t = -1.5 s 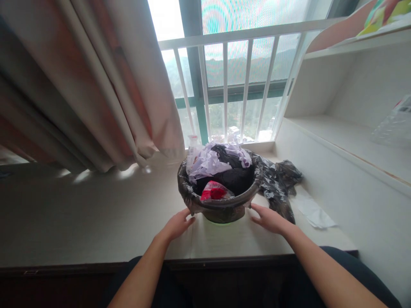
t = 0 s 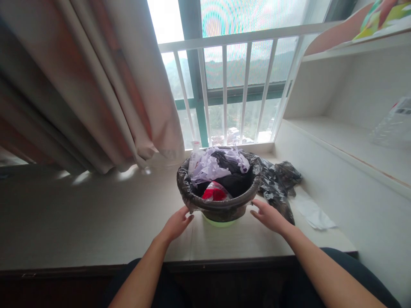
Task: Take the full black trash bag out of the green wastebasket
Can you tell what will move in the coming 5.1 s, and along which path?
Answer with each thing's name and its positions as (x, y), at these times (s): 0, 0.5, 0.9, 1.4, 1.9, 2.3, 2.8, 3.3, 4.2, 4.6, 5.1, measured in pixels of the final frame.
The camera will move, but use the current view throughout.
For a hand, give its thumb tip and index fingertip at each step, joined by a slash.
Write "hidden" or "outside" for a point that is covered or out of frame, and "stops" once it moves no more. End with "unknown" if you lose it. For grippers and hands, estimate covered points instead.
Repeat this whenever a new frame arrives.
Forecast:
left hand: (193, 215)/(196, 208) (192, 213)/(195, 208) (191, 211)/(194, 207) (191, 210)/(194, 207) (190, 209)/(192, 208) (190, 208)/(192, 208) (190, 208)/(192, 207) (189, 208)/(191, 209) (188, 207)/(190, 211) stops

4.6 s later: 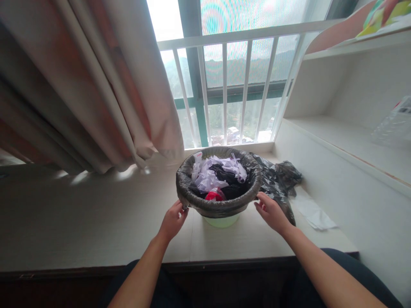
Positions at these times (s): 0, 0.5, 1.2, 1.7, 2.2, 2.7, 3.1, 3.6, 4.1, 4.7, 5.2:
left hand: (188, 208)/(188, 213) (187, 209)/(188, 213) (186, 209)/(185, 215) (185, 210)/(184, 215) (187, 208)/(186, 214) (191, 208)/(192, 200) stops

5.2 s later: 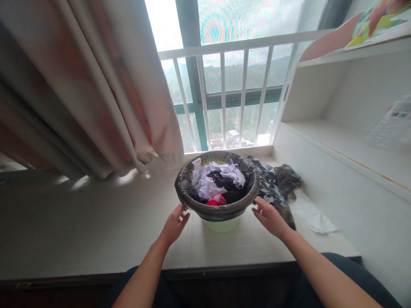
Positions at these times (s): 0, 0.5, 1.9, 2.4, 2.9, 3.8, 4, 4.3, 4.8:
left hand: (191, 211)/(192, 205) (191, 212)/(192, 205) (191, 212)/(192, 206) (191, 212)/(192, 206) (191, 212)/(192, 206) (189, 211)/(190, 211) (186, 211)/(185, 210) (182, 212)/(177, 205) (180, 222)/(175, 216)
right hand: (252, 208)/(248, 204) (252, 208)/(248, 203) (252, 209)/(247, 202) (252, 208)/(247, 202) (252, 209)/(247, 202) (253, 207)/(250, 205) (254, 206)/(250, 205) (257, 203)/(253, 201) (265, 200)/(262, 191)

